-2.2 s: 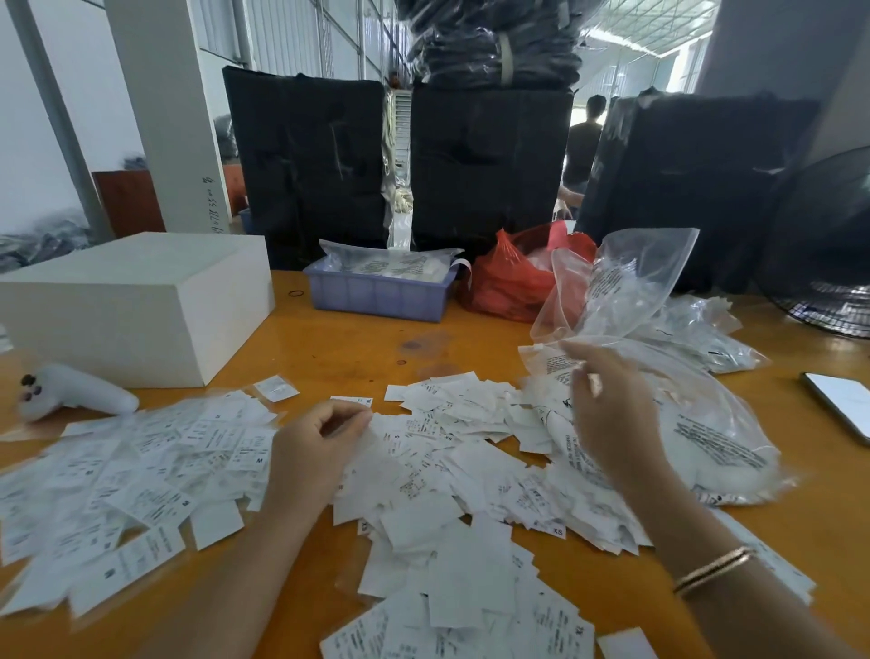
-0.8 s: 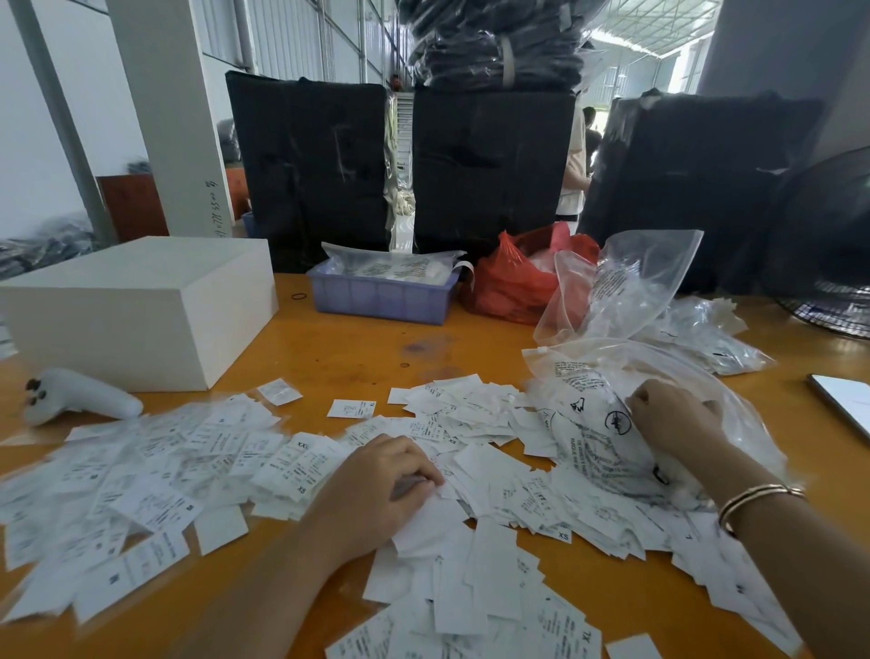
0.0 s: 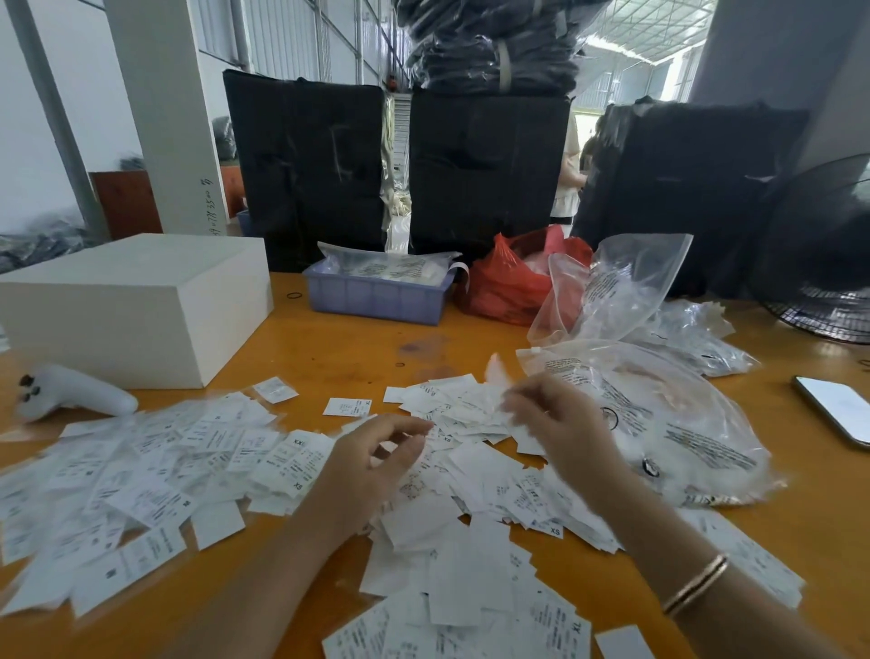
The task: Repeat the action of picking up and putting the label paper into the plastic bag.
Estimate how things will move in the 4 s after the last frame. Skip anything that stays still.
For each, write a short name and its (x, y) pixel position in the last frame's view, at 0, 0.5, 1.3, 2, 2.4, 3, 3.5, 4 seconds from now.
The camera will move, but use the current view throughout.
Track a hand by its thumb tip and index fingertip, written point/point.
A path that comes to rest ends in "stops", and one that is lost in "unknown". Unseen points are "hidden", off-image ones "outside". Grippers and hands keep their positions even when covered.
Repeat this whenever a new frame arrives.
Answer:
small clear plastic sleeve: (498, 380) (410, 435) (423, 433) (446, 452) (435, 445) (438, 456) (431, 449) (436, 445)
white printed paper label: hidden hidden (521, 424) (472, 451) (486, 431) (466, 437) (453, 449) (479, 429)
left hand: (427, 432)/(436, 416) (414, 434)/(410, 430) (407, 422)/(419, 424) (456, 450)/(447, 447) (428, 437)/(429, 434) (439, 449)/(441, 441) (436, 436)/(441, 437) (432, 431)/(445, 436)
right hand: (504, 400)/(503, 402) (496, 423)/(486, 414) (521, 421)/(514, 410) (460, 450)/(459, 452) (478, 436)/(492, 389) (483, 425)/(479, 424) (474, 439)/(458, 434) (496, 422)/(489, 411)

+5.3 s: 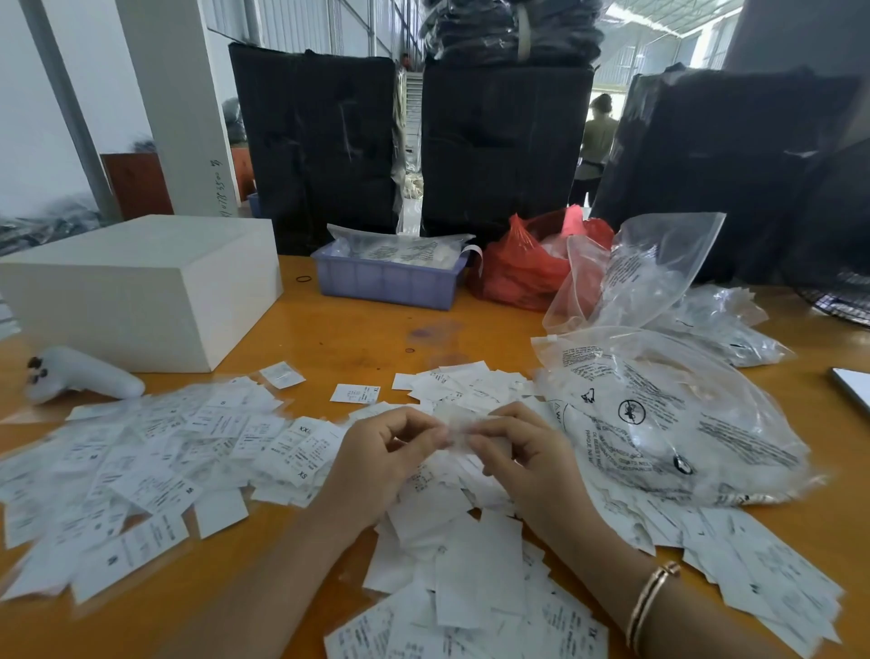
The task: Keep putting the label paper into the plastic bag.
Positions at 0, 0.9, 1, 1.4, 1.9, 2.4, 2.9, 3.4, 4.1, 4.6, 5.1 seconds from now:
small clear plastic sleeve: (453, 432) (447, 443) (445, 442) (442, 436) (432, 429) (431, 432) (442, 424) (370, 410) (323, 432) (287, 450) (287, 450)
white printed paper label: (470, 435) (488, 413) (480, 419) (514, 391) (490, 405) (476, 426) (446, 423) (370, 410) (323, 432) (287, 450) (287, 450)
small clear plastic sleeve: hidden hidden hidden hidden hidden hidden hidden hidden hidden (467, 472) (428, 433)
left hand: (447, 433)/(451, 438) (453, 433)/(460, 428) (453, 431)/(455, 426) (440, 423)/(449, 422) (437, 416)/(436, 417) (437, 416)/(441, 415) (440, 424)/(441, 415) (391, 396)/(389, 391) (381, 425)/(389, 409) (457, 440)/(450, 398) (429, 414)/(433, 414)
right hand: (467, 438)/(461, 431) (496, 415)/(487, 389) (489, 422)/(479, 397) (521, 397)/(516, 372) (501, 408)/(492, 383) (489, 419)/(470, 400) (475, 423)/(473, 411) (596, 344)/(579, 319) (633, 384)/(646, 416) (462, 434)/(457, 445) (468, 454)/(477, 446)

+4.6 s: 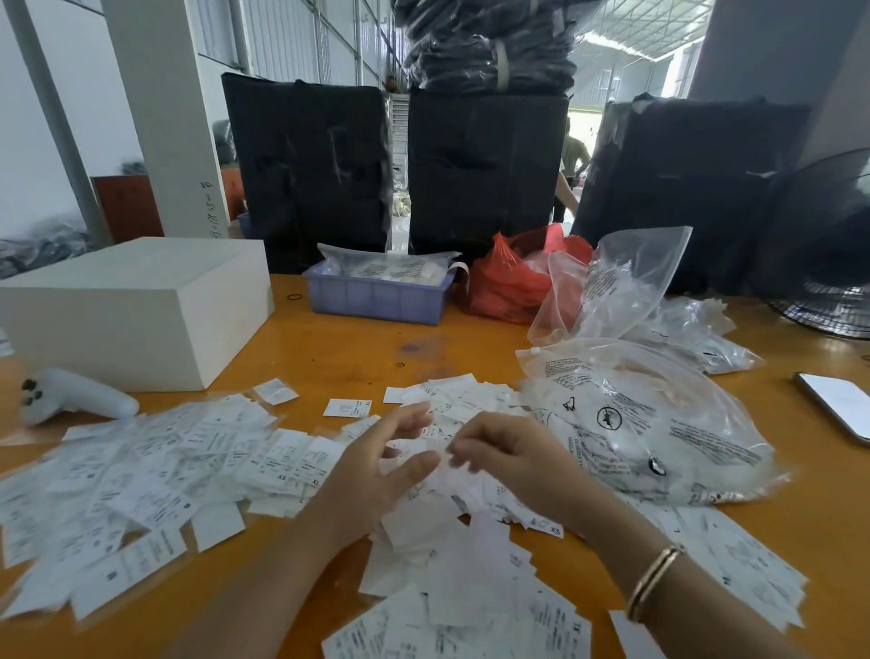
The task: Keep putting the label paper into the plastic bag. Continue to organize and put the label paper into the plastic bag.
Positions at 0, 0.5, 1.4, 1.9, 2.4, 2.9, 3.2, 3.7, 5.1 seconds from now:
small clear plastic sleeve: (455, 478) (417, 442) (436, 448) (416, 414) (426, 451) (424, 448) (425, 448) (433, 452) (425, 440)
white printed paper label: hidden hidden (456, 448) (451, 442) (500, 414) (475, 427) (468, 430) (461, 446) (466, 427)
left hand: (445, 448)/(439, 408) (419, 424)/(423, 424) (430, 438)/(438, 429) (397, 416)/(401, 413) (429, 437)/(428, 444) (427, 436)/(422, 439) (428, 435)/(423, 439) (436, 442)/(440, 437) (427, 432)/(428, 430)
right hand: (451, 442)/(446, 453) (457, 462)/(466, 456) (440, 440)/(431, 448) (449, 441)/(436, 423) (486, 421)/(490, 414) (466, 427)/(467, 420) (459, 434)/(468, 439) (452, 440)/(457, 459) (469, 428)/(474, 429)

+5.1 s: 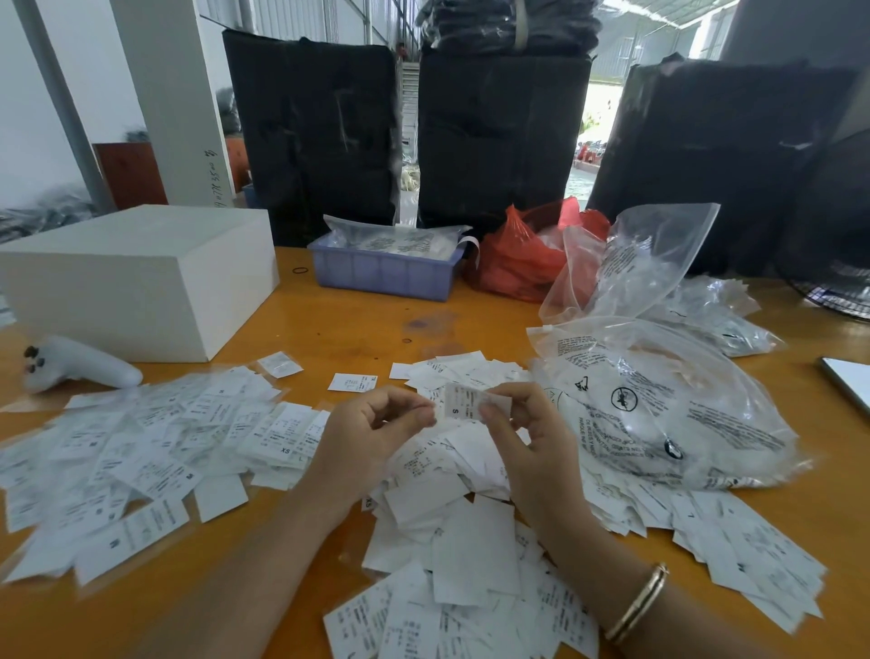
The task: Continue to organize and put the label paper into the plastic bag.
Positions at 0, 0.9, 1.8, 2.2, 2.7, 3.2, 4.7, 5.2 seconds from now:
small clear plastic sleeve: (432, 416) (447, 429) (347, 400) (321, 415) (287, 436) stops
white printed paper label: (477, 404) (458, 426) (347, 400) (321, 415) (287, 436) stops
small clear plastic sleeve: hidden hidden hidden hidden hidden (460, 399) (428, 413) (438, 406)
white printed paper label: hidden hidden hidden hidden hidden hidden (497, 432) (460, 431)
left hand: (434, 409)/(435, 406) (450, 424)/(448, 417) (370, 385)/(368, 386) (337, 403)/(336, 388) (410, 429)/(422, 427) (434, 422)/(436, 388) (417, 395)/(419, 392) (425, 403)/(427, 401)
right hand: (478, 405)/(483, 406) (447, 422)/(450, 408) (620, 331)/(599, 318) (625, 384)/(619, 394) (633, 354)/(641, 382) (468, 389)/(468, 400) (495, 409)/(486, 372) (448, 425)/(445, 432)

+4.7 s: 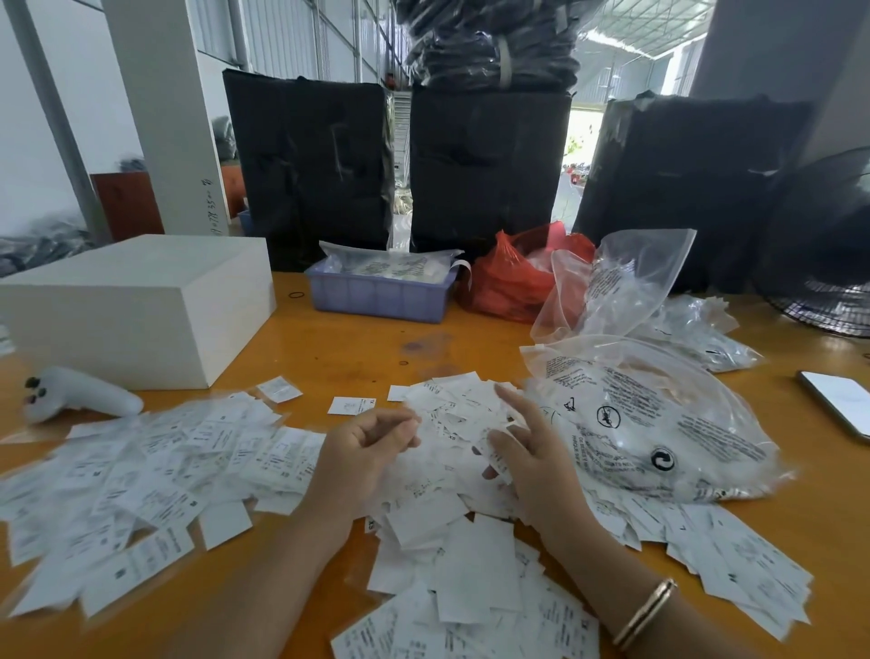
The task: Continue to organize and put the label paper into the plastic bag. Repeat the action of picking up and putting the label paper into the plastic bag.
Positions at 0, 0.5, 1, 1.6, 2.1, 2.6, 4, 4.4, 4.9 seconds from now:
small clear plastic sleeve: (428, 435) (437, 427) (451, 450) (441, 444) (428, 431) stops
white printed paper label: (495, 451) (459, 452) (478, 441) (500, 428) (478, 428) (472, 433) (462, 445) (488, 424) (462, 439)
left hand: (417, 417)/(418, 414) (425, 425)/(427, 423) (453, 451)/(453, 443) (434, 430)/(433, 431) (423, 420)/(419, 425) (418, 417)/(417, 425) (416, 416)/(412, 407) (410, 409)/(416, 409) (412, 412)/(417, 412)
right hand: (492, 429)/(482, 393) (447, 446)/(444, 452) (443, 448)/(452, 469) (480, 429)/(501, 384) (476, 420)/(464, 427) (469, 426)/(459, 427) (458, 440)/(453, 442) (480, 422)/(479, 416) (457, 435)/(459, 436)

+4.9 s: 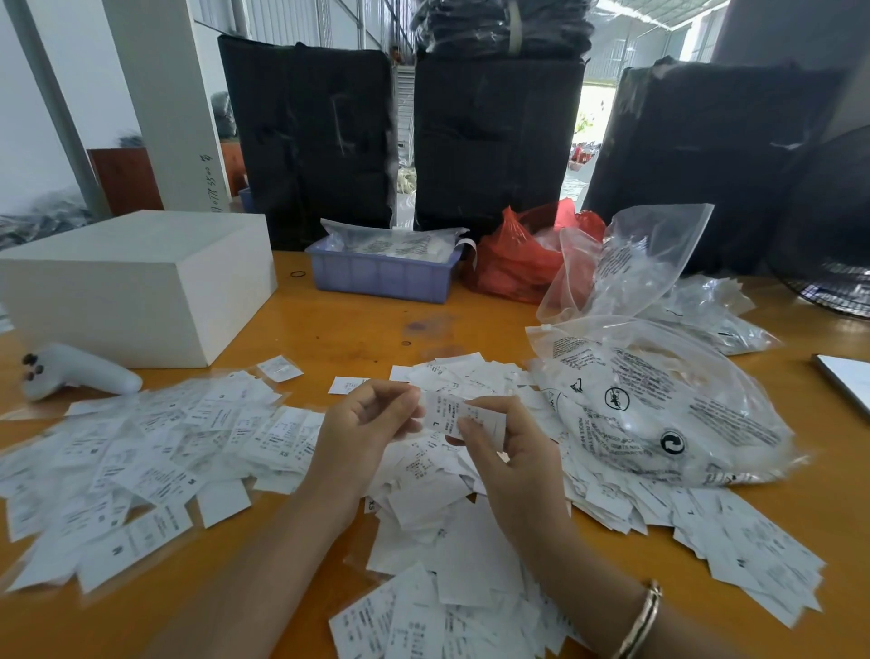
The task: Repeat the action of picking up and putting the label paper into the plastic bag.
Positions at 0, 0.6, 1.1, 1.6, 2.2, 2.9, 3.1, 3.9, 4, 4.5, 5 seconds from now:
small clear plastic sleeve: (424, 408) (435, 406) (434, 404) (433, 407) (430, 414) (441, 428) (445, 433) (467, 409) (468, 409) (473, 405) (483, 402)
white printed paper label: (465, 420) (477, 413) (501, 405) (483, 414) (471, 424) (473, 426) (464, 442) (467, 409) (468, 409) (473, 405) (483, 402)
left hand: (414, 392)/(418, 392) (436, 417)/(430, 384) (423, 402)/(423, 384) (427, 408)/(428, 391) (429, 409)/(427, 392) (450, 442)/(449, 410) (449, 442)/(450, 415) (444, 429)/(443, 401) (444, 427)/(445, 401) (447, 430)/(444, 422) (455, 440)/(445, 439)
right hand: (460, 416)/(462, 417) (473, 410)/(477, 408) (492, 400)/(494, 399) (475, 407)/(475, 407) (465, 418)/(466, 420) (470, 418)/(462, 408) (458, 430)/(449, 426) (444, 434)/(441, 436) (446, 434)/(444, 441) (454, 423)/(455, 441) (460, 417)/(451, 413)

